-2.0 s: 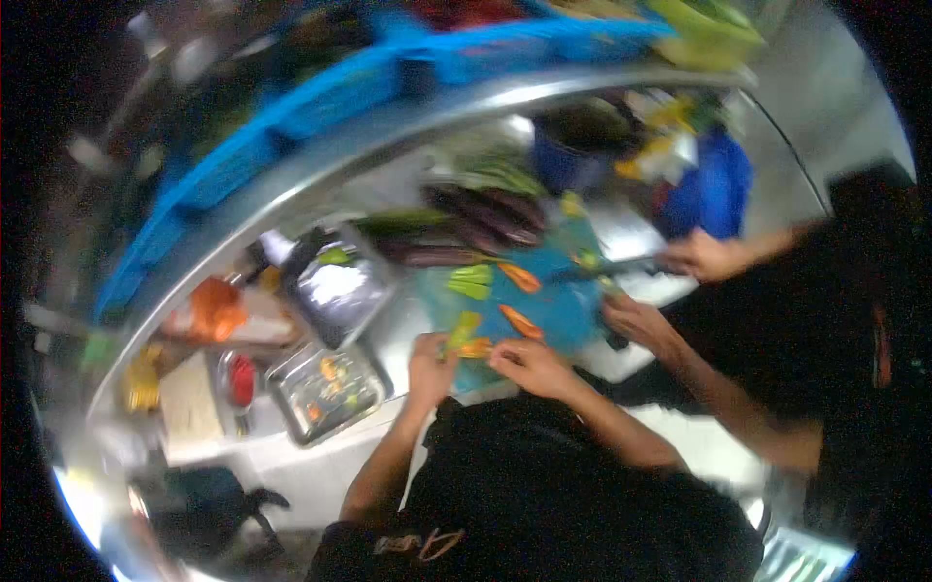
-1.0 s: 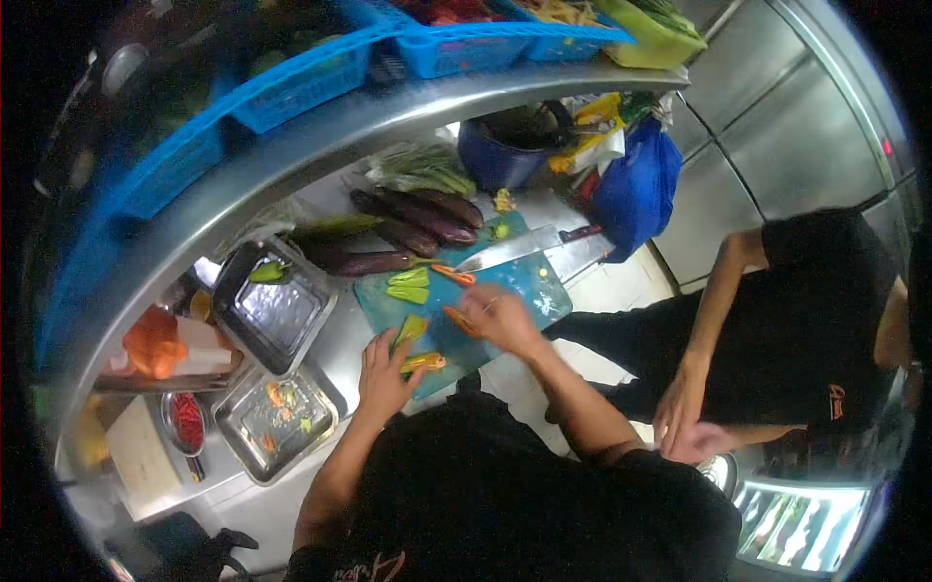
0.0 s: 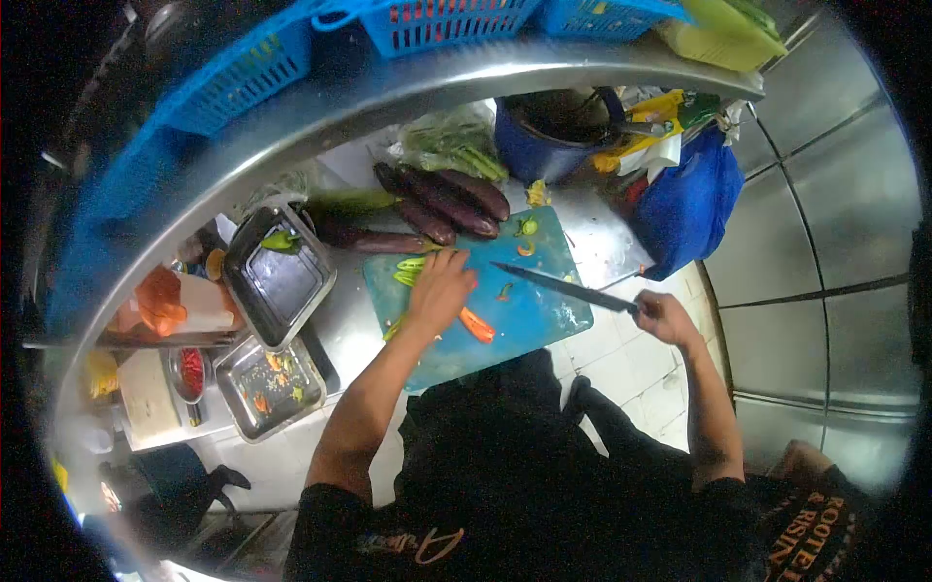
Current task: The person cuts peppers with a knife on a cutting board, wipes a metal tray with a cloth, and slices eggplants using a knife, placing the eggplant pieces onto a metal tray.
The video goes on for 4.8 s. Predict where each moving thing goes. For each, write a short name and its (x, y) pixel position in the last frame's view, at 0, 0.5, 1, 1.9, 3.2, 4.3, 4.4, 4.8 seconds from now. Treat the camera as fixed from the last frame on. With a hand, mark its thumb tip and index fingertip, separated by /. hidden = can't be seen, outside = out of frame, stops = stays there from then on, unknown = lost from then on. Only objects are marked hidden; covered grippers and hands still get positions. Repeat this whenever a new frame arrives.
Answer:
large kitchen knife: (575, 291) (571, 279) (567, 287) (564, 316) (528, 302) (522, 314) (512, 308) (522, 306)
orange pepper half: (472, 274) (473, 286) (479, 287) (498, 286) (484, 285) (492, 295) (490, 294) (478, 306)
orange pepper half: (476, 326) (476, 326) (515, 308) (506, 299) (496, 300) (494, 311) stops
left hand: (469, 285)/(468, 274) (471, 314)/(485, 293) (508, 310)/(490, 284) (499, 304)/(497, 295) (489, 304)/(498, 293) (494, 316)/(490, 308) (494, 316)/(489, 308) (485, 317)/(473, 307)
right hand: (638, 320)/(642, 316) (623, 309)/(625, 307) (613, 328)/(609, 317) (607, 352)/(606, 338) (564, 334)/(566, 320) (572, 347)/(573, 334) (561, 343)/(561, 328) (569, 343)/(571, 329)

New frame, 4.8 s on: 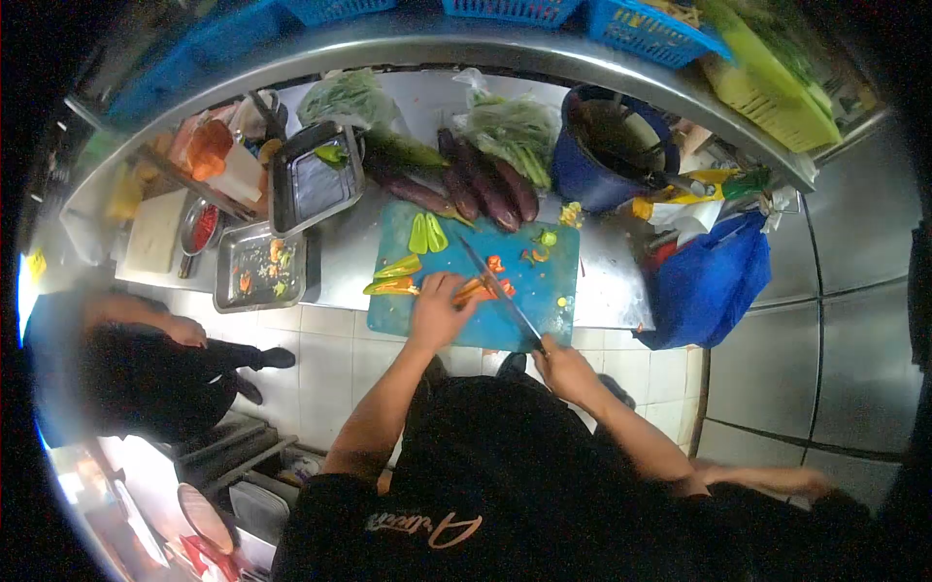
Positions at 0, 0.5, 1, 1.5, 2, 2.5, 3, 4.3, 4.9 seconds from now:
large kitchen knife: (504, 295) (498, 315) (545, 329) (527, 333) (658, 176) (519, 319) (506, 291) (529, 312) (515, 318)
yellow-green pepper pieces: (395, 276) (395, 276) (395, 276) (395, 276) (395, 276) (398, 276) (457, 281) (468, 280) (477, 284)
left hand: (470, 296)/(464, 282) (467, 304)/(467, 295) (509, 288)/(499, 255) (498, 257)/(490, 242) outside (389, 287)/(387, 267) (453, 290)/(446, 278) (469, 298)/(462, 282) (469, 291)/(470, 281)
right hand: (535, 356)/(543, 346) (534, 370)/(541, 360) (563, 379)/(560, 376) (543, 380)/(545, 374) (636, 311)/(638, 297) (558, 372)/(566, 375) (544, 348)/(551, 347) (567, 366)/(569, 359) (558, 373)/(564, 365)

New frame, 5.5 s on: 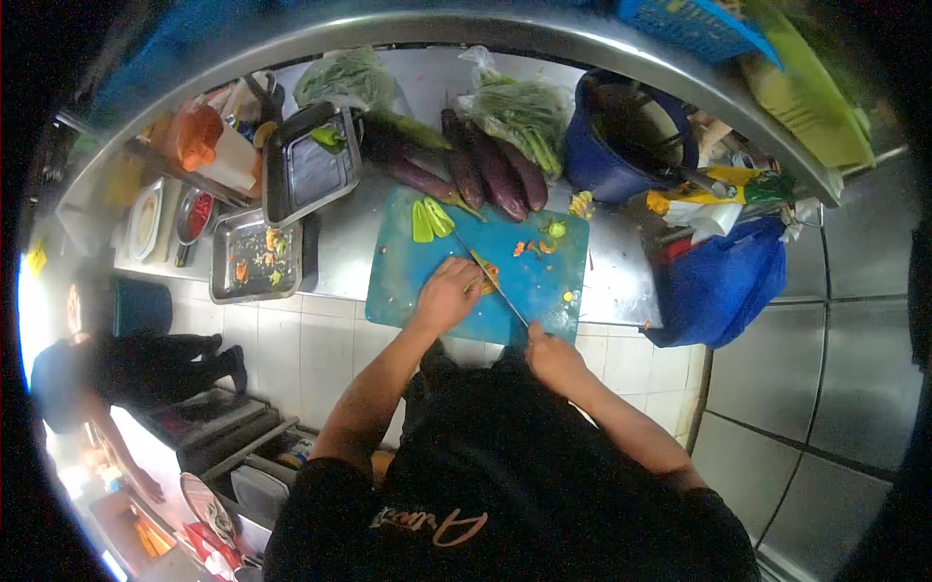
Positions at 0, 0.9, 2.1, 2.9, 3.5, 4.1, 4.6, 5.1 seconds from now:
large kitchen knife: (498, 288) (502, 306) (490, 308) (537, 284) (558, 293) (521, 310) (532, 291) (503, 305)
yellow-green pepper pieces: (485, 275) (466, 281) (469, 277) (499, 278) (465, 242) outside stops
light green pepper strips: (430, 220) (430, 220) (430, 220) (430, 220) (430, 220) (430, 220) (419, 216) (576, 280)
left hand: (477, 284)/(480, 275) (463, 292)/(461, 276) (457, 296)/(454, 282) (501, 277)/(491, 256) (482, 248)/(480, 237) unknown
right hand: (534, 349)/(538, 336) (550, 362)/(556, 352) (548, 363)/(554, 349) (560, 340)/(567, 334) (572, 347)/(576, 343) (570, 344)/(576, 323) (540, 310)/(542, 282) (570, 258)/(564, 254)

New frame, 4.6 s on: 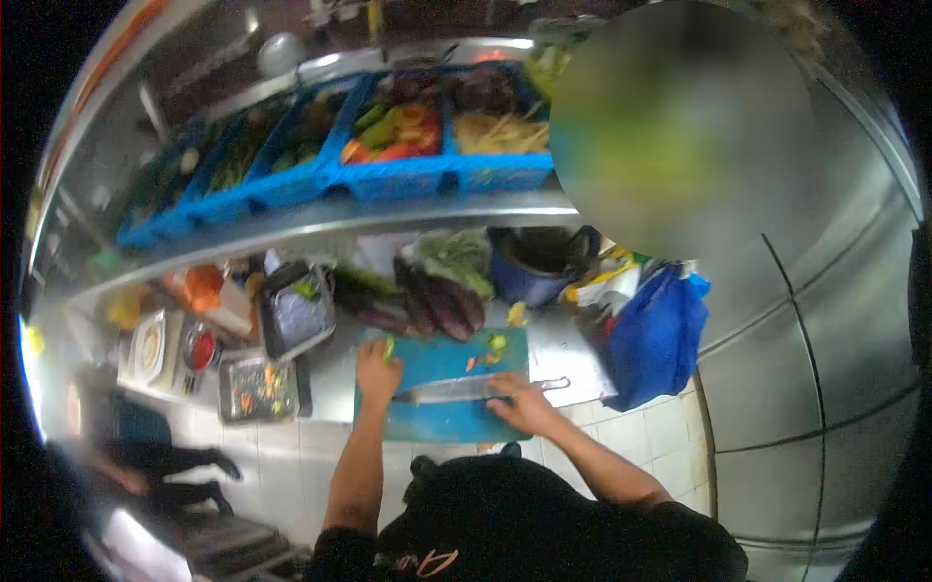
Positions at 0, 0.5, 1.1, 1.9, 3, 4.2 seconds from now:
large kitchen knife: (473, 388) (450, 402) (450, 402) (447, 410) (468, 375) (478, 379)
light green pepper strips: (386, 349) (498, 372) (547, 268) (608, 114) stops
clean rectangular metal tray: (297, 310) (297, 310) (297, 310) (298, 311) (243, 395) (248, 383)
small green pepper: (304, 290) (304, 290) (304, 290) (304, 290) (304, 290) (399, 391)
left hand: (396, 358)/(383, 344) (497, 403)/(484, 366) (464, 416)/(457, 396) (275, 346)/(291, 348) (274, 414)/(272, 423) (393, 402)/(378, 384)
right hand: (491, 405)/(488, 382) (498, 358)/(495, 356) (599, 117)/(605, 64) (508, 431)/(497, 417) (520, 407)/(512, 394) (424, 437)/(418, 386)

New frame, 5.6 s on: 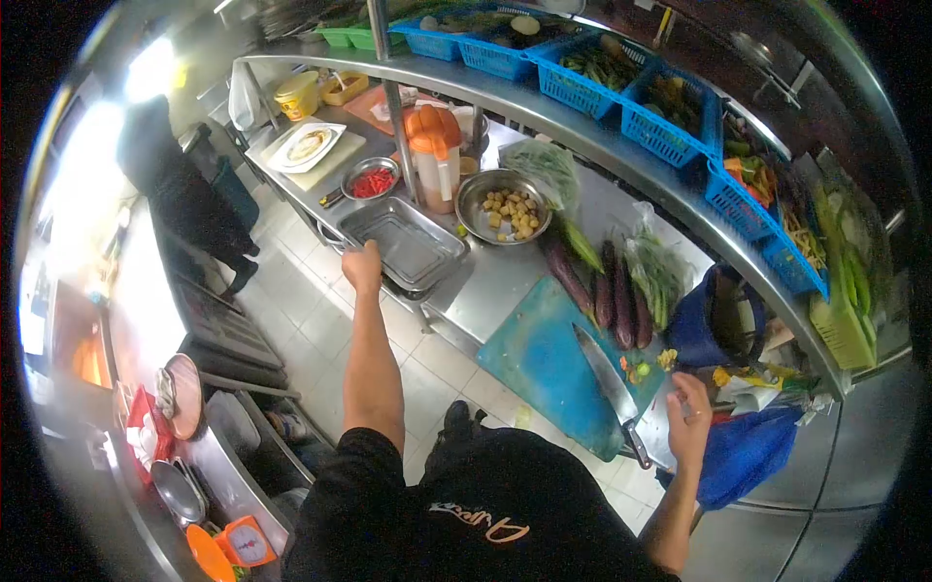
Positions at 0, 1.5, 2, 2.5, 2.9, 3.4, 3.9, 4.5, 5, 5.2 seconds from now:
clean rectangular metal tray: (403, 243) (344, 279) (264, 234) (239, 361) (258, 321) (279, 267) (273, 259) (288, 228) (292, 226) (277, 199)
beige cloth: hidden hidden hidden hidden hidden hidden hidden (441, 196) (321, 206) (296, 235)
left hand: (374, 243)/(365, 253) (355, 302)/(355, 300) (175, 391)/(137, 381) (199, 390)/(149, 373) (246, 330)/(209, 289) (259, 303)/(260, 301) (267, 299)/(273, 307) (274, 266)/(279, 262) (270, 257)/(276, 234) (260, 239)/(264, 217)
right hand: (672, 398)/(677, 379) (499, 348)/(498, 290) (335, 243)/(313, 201) (306, 346)/(274, 304) (330, 322)/(291, 283) (506, 146)/(513, 145) (547, 145)/(557, 144) (470, 164)/(474, 151) (300, 243)/(310, 234) (271, 252)/(281, 245)

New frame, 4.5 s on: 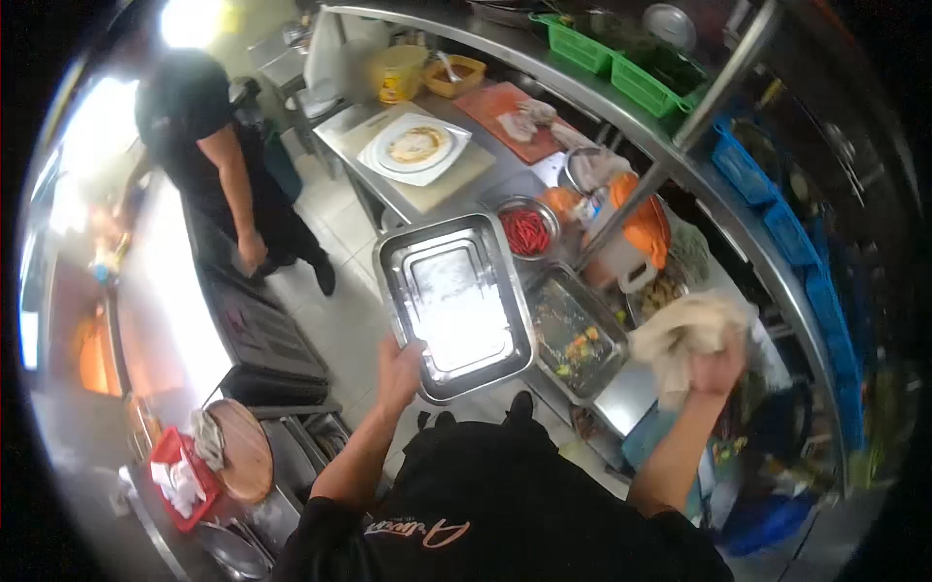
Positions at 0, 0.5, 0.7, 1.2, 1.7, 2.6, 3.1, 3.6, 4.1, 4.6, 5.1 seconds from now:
clean rectangular metal tray: (456, 306) (499, 326) (474, 280) (503, 283) (539, 346) (578, 330) (578, 330) (578, 330) (578, 330) (578, 330) hidden
beige cloth: (681, 335) (519, 293) (488, 334) (502, 362) (596, 339) (592, 463) (689, 528) (864, 313) hidden hidden hidden
left hand: (418, 345)/(420, 335) (442, 357)/(450, 323) (429, 332)/(430, 294) (453, 318)/(442, 262) (492, 359)/(505, 317) (541, 352)/(516, 327) (684, 518)/(688, 507) (860, 322)/(878, 287) (789, 559)/(796, 558) (791, 554)/(795, 551) (809, 517)/(811, 508)
right hand: (731, 327)/(723, 299) (483, 338)/(491, 323) (447, 352)/(452, 336) (472, 390)/(475, 369) (568, 352)/(573, 321) (590, 468)/(583, 458) (671, 549)/(698, 534) (686, 572)/(692, 560) outside outside (745, 547)/(744, 546)

